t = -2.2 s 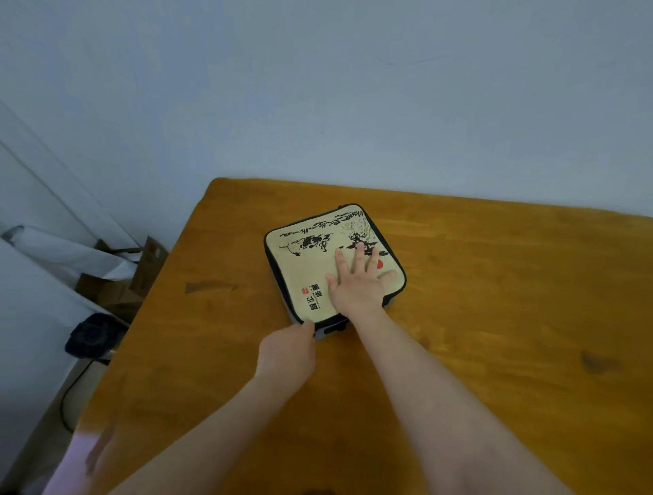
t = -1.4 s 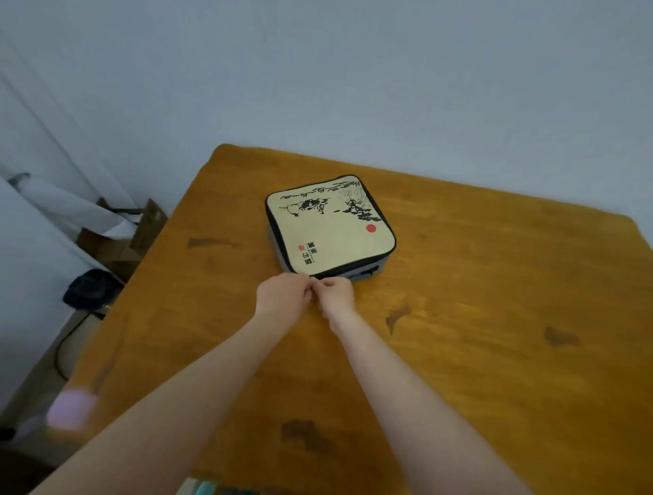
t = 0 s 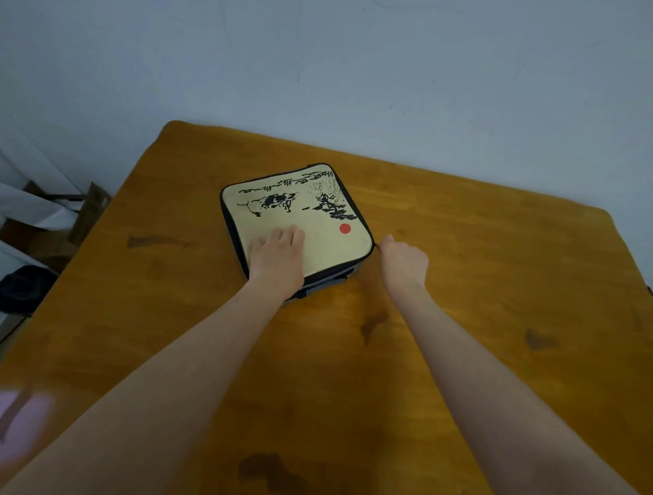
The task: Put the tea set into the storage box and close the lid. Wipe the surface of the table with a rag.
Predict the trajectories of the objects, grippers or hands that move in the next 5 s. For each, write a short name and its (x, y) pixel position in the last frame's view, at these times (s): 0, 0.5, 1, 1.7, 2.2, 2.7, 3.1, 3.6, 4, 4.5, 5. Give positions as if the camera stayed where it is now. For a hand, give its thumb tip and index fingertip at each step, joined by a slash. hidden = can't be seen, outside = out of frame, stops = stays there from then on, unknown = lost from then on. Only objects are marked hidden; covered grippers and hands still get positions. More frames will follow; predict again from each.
gray storage box with beige printed lid: (297, 227) (297, 235) (306, 241) (297, 234) (292, 220) (249, 162) (204, 139) (200, 130) stops
left hand: (289, 261)/(297, 227) (321, 246)/(316, 219) (319, 251)/(313, 226) (275, 260)/(251, 224) (259, 256)/(237, 226) (196, 174)/(186, 159) (203, 168)/(178, 146) (186, 185)/(160, 151) (247, 277)/(248, 252) (375, 404)/(370, 362) outside
right hand: (394, 253)/(392, 255) (359, 193)/(357, 200) (322, 160)/(319, 158) (340, 216)/(352, 223) (348, 229)/(347, 215) (273, 187)/(287, 164) (221, 161)/(243, 140) (227, 177)/(236, 148) (308, 278)/(329, 245) (396, 390)/(411, 341) outside/(403, 436)

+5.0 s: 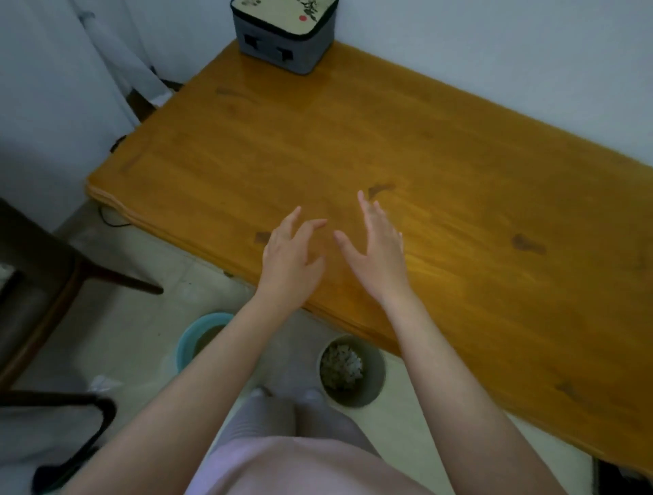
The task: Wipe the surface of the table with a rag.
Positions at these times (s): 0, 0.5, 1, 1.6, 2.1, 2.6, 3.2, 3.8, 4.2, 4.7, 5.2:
blue rag: hidden hidden (191, 371) (191, 371) (191, 371) (219, 359) (219, 356) (219, 359) (214, 355) stops
left hand: (322, 250)/(325, 218) (142, 342)/(128, 307) (129, 445)/(115, 415) (196, 397)/(179, 375) (217, 384)/(203, 374) (218, 365)/(210, 358) (216, 361)/(212, 362) (203, 351)/(211, 348) (198, 347)/(198, 351) (206, 355)/(207, 353) (205, 362)/(199, 363)
right hand: (336, 228)/(362, 189) (172, 293)/(179, 232) (141, 366)/(129, 313) (204, 372)/(185, 336) (210, 377)/(197, 350) (217, 354)/(208, 343) (230, 354)/(224, 341) (215, 366)/(214, 365) (223, 365)/(218, 365) (219, 355)/(220, 357) (220, 360)/(222, 341)

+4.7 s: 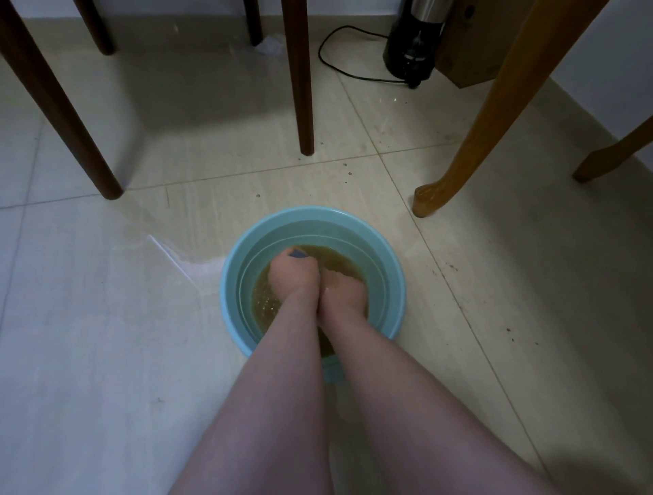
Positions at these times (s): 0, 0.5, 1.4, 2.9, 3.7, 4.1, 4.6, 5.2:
blue rag: (310, 276) (304, 288) (307, 306) (321, 255) (317, 281) (316, 275) (331, 292) (328, 287)
left hand: (302, 268)/(311, 264) (287, 281)/(274, 275) (295, 286)/(292, 297) (328, 200)/(326, 224) (307, 236)/(315, 259) (314, 248)/(349, 271) (337, 305)/(333, 309) (319, 277)/(330, 264)
right hand: (322, 289)/(317, 296) (309, 303)/(334, 278) (319, 296)/(312, 298) (314, 286)/(312, 289) (310, 301)/(312, 314) (340, 275)/(340, 259) (351, 278)/(347, 276) (322, 304)/(325, 300)

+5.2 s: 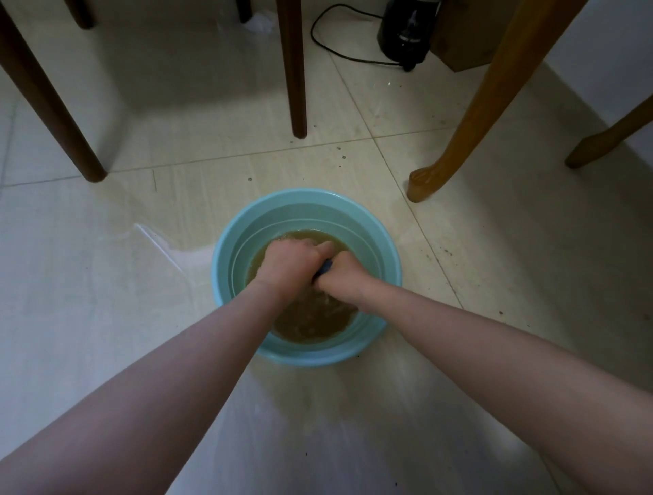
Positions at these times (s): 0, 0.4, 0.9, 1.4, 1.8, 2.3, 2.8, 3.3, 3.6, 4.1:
blue rag: (322, 269) (329, 273) (336, 268) (332, 263) (322, 275) (331, 269) (319, 235) hidden hidden hidden
left hand: (313, 260)/(324, 247) (316, 271)/(319, 268) (348, 297)/(359, 300) (320, 262)/(328, 238) (320, 267)/(323, 259) (315, 267)/(320, 257) (301, 228)/(312, 237) unknown
right hand: (317, 287)/(320, 283) (316, 294)/(325, 286) (347, 242)/(336, 234) (339, 269)/(344, 272) (315, 301)/(320, 295) (324, 285)/(328, 281) (360, 230)/(362, 198) unknown

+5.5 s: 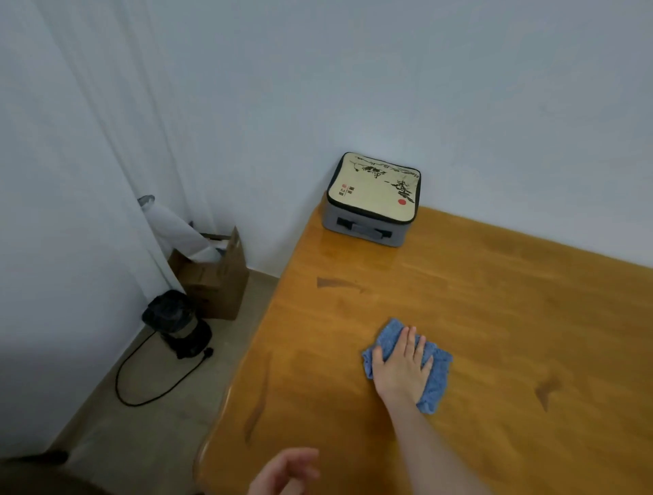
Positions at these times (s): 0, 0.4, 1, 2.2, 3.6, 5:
blue rag: (407, 365) (394, 286) (330, 275) (277, 436) (305, 397) (464, 465)
right hand: (381, 343)/(413, 327) (383, 270)/(394, 257) (315, 264)/(310, 251) (240, 459)/(234, 428) (278, 403)/(265, 379) (481, 431)/(441, 416)

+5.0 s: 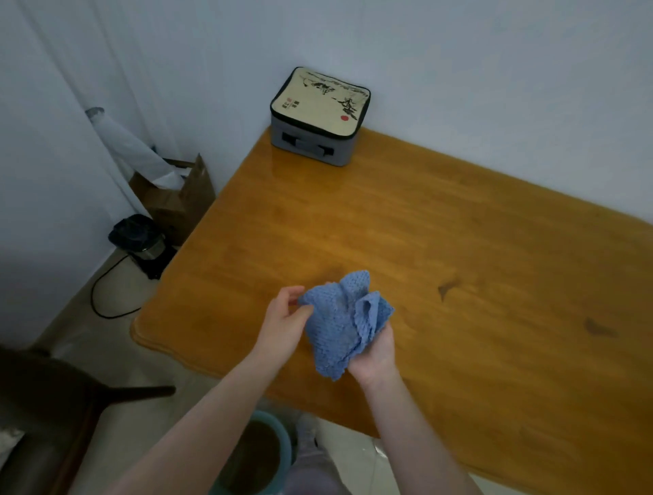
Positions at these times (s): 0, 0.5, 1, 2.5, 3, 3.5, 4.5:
blue rag: (345, 322) (389, 307) (393, 309) (367, 289) (349, 374) (421, 407) (456, 327)
left hand: (311, 303)/(306, 286) (361, 283)/(355, 263) (371, 279)/(365, 266) (329, 293)/(335, 268) (301, 368)/(312, 340) (312, 412)/(325, 379) (416, 314)/(421, 288)
right hand: (361, 297)/(336, 290) (437, 278)/(390, 284) (415, 305)/(420, 290) (349, 287)/(338, 273) (318, 389)/(315, 355) (393, 395)/(408, 365) (430, 317)/(440, 296)

